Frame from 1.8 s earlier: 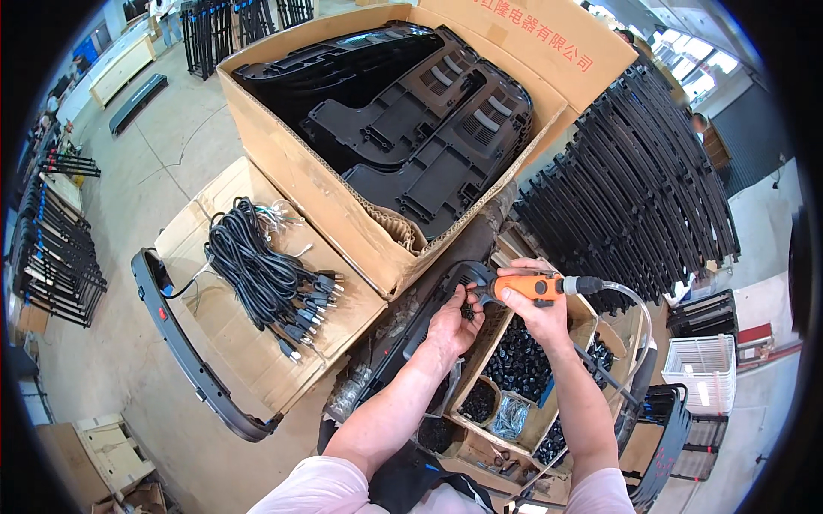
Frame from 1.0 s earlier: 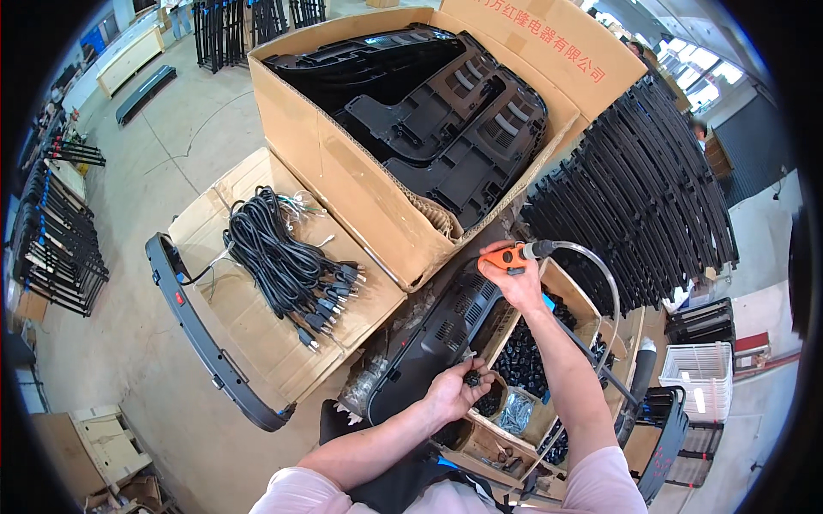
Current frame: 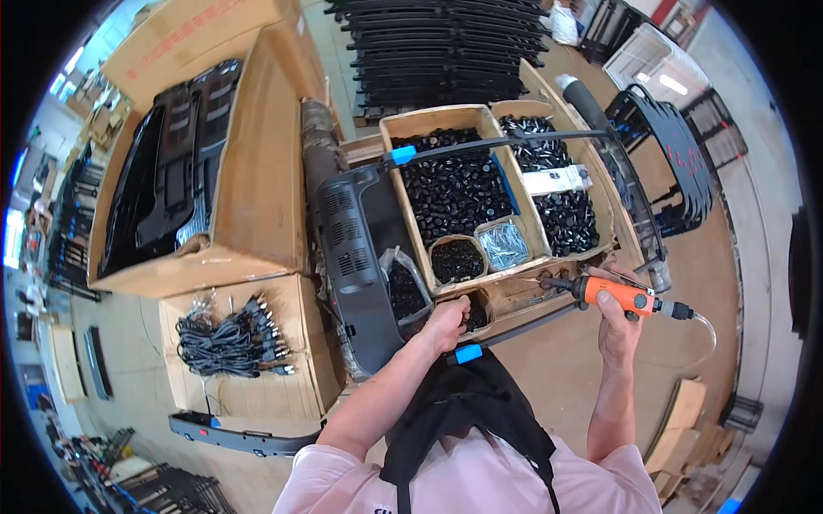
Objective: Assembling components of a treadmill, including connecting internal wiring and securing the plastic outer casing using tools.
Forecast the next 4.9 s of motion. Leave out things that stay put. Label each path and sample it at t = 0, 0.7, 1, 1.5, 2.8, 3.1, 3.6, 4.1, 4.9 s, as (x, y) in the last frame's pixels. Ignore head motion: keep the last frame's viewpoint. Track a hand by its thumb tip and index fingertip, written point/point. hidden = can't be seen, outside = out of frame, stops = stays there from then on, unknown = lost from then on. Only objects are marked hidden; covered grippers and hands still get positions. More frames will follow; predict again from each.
orange pneumatic screwdriver: (619, 297) (618, 260) (606, 230) (501, 186) (495, 193) stops
small black plastic cap: hidden hidden hidden (460, 259) (460, 281) (463, 277) (455, 288) (441, 290) (413, 314)
left hand: (465, 298)/(473, 301) (460, 232)/(451, 213) (447, 221)/(445, 215) (451, 246)/(454, 247) (451, 282)/(456, 281) (448, 283)/(455, 282) (443, 289)/(450, 293) (435, 291)/(445, 294) (405, 308)/(418, 306)
right hand: (602, 295)/(612, 264) (594, 272)/(598, 250) (582, 243)/(584, 224) (483, 194)/(486, 194) (487, 264)/(482, 259) (478, 271)/(471, 267) (475, 278)/(467, 277) (453, 289)/(444, 287) (417, 322)/(406, 308)

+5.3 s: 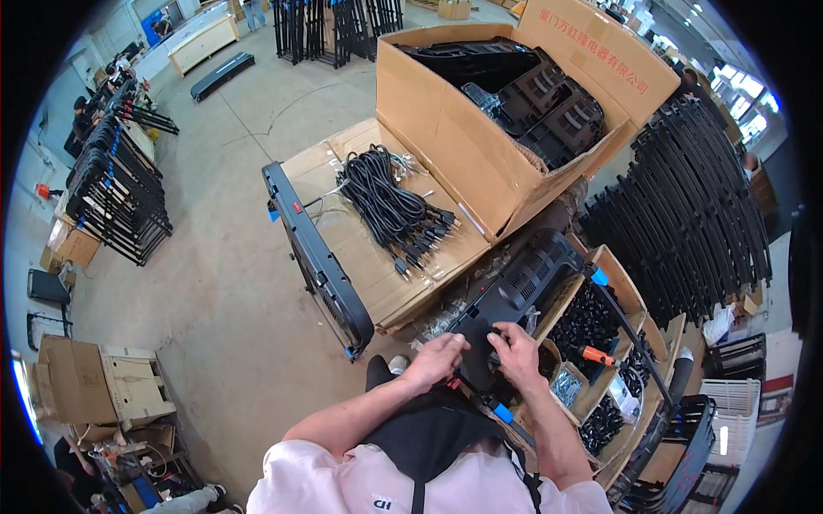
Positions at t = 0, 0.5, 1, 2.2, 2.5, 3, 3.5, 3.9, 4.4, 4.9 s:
small black plastic cap: (495, 333) (474, 313) (479, 315) hidden hidden hidden hidden hidden hidden hidden
small black plastic cap: hidden hidden hidden (519, 330) (524, 302) (529, 247) hidden hidden hidden hidden
left hand: (463, 339)/(468, 351) (450, 342)/(455, 342) (456, 340)/(461, 336) (508, 325)/(518, 335) (512, 301)/(523, 311) (497, 326)/(506, 334) (504, 344)/(509, 351) (521, 360)/(524, 367) (541, 351)/(541, 359) (554, 335)/(549, 342)
right hand: (492, 337)/(498, 328) (474, 321)/(478, 307) (484, 326)/(485, 305) (519, 336)/(522, 322) (525, 307)/(527, 296) (527, 256)/(530, 246) (554, 332)/(554, 327) (523, 366)/(529, 349) (524, 360)/(523, 355) (530, 363)/(529, 362)

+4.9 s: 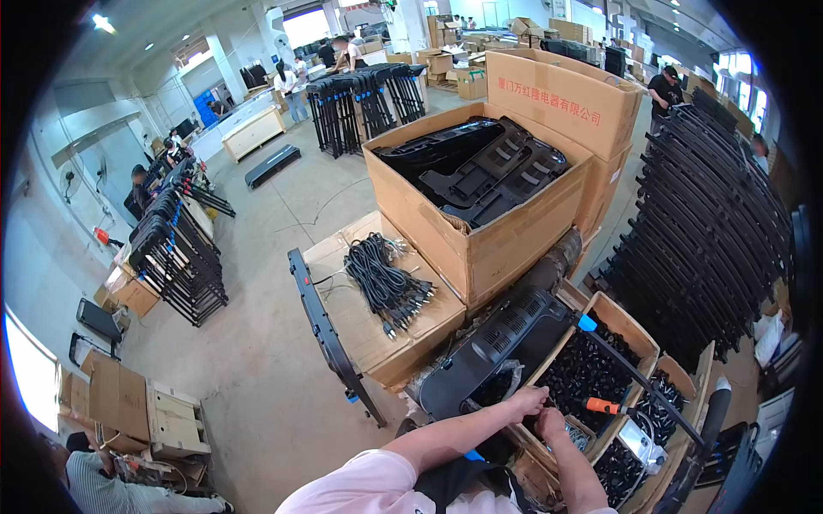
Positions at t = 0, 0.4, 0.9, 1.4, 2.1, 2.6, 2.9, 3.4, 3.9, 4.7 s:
orange pneumatic screwdriver: (602, 406) (602, 406) (602, 406) (597, 397) (614, 396) (577, 359) (564, 339) (550, 294) (543, 287) (539, 274)
handful of small black screws: hidden (551, 408) (544, 415) (520, 427) (528, 405) (530, 367) (521, 355) (522, 356) (511, 366) (505, 360)
left hand: (551, 388)/(550, 397) (551, 395)/(557, 406) (546, 400)/(554, 405) (531, 416)/(535, 418) (533, 384)/(540, 389) (530, 342)/(540, 349) (521, 332)/(533, 336) (519, 338)/(531, 341) (515, 347)/(525, 353) (507, 339)/(518, 344)
right hand: (539, 421)/(539, 420) (552, 419)/(551, 413) (569, 420)/(572, 413) (589, 395)/(601, 393) (591, 392)/(608, 380) (561, 361)/(582, 344) (546, 341)/(567, 325) (536, 297)/(553, 284) (529, 292)/(544, 277) (522, 285)/(532, 272)

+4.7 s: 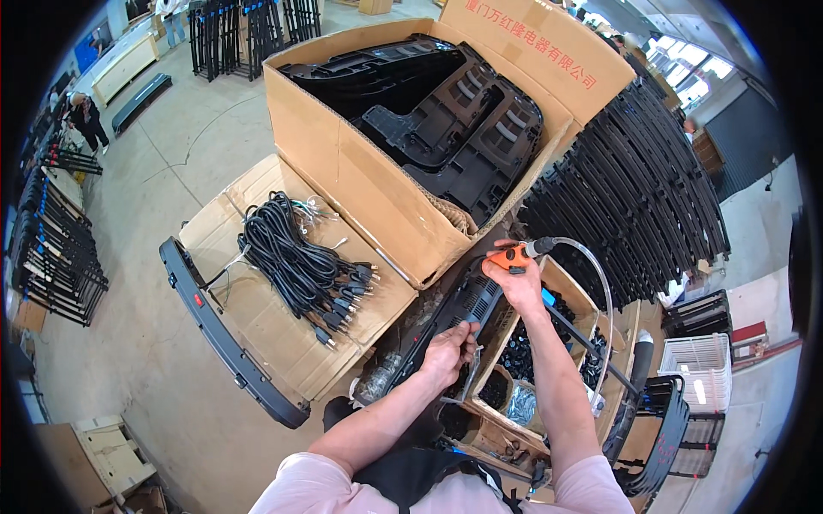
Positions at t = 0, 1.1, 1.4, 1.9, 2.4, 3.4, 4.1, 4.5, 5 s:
orange pneumatic screwdriver: (512, 257) (522, 316) (514, 298) (498, 279) (511, 320) (488, 394) (472, 373) (455, 368) (472, 395)
handful of small black screws: (464, 347) (459, 333) (467, 353) (456, 385) (433, 393) (422, 393) (435, 407) (425, 410) (415, 398)
left hand: (464, 323)/(476, 327) (453, 311)/(471, 312) (465, 333)/(480, 334) (461, 366)/(472, 364) (434, 369)/(447, 371) (413, 367)/(429, 369) (433, 387)/(445, 381) (424, 384)/(434, 393) (404, 373)/(420, 377)
right hand: (485, 265)/(496, 249) (502, 319)/(516, 294) (496, 298)/(512, 277) (477, 284)/(487, 268) (488, 321)/(500, 295) (468, 397)/(477, 364) (452, 373)/(462, 345) (436, 370)/(440, 350) (453, 395)/(462, 362)

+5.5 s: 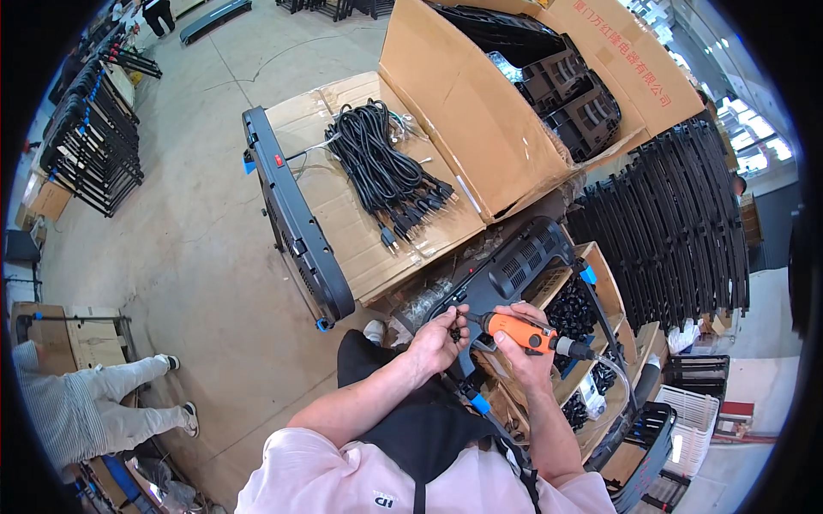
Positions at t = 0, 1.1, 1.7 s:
orange pneumatic screwdriver: (523, 334) (498, 322) (589, 431)
handful of small black screws: (455, 333) hidden (515, 343)
left hand: (450, 305)/(464, 310) (466, 324)/(480, 323) (520, 328)/(529, 337)
right hand: (498, 337)/(516, 307) (473, 322)/(483, 302) (576, 424)/(595, 411)

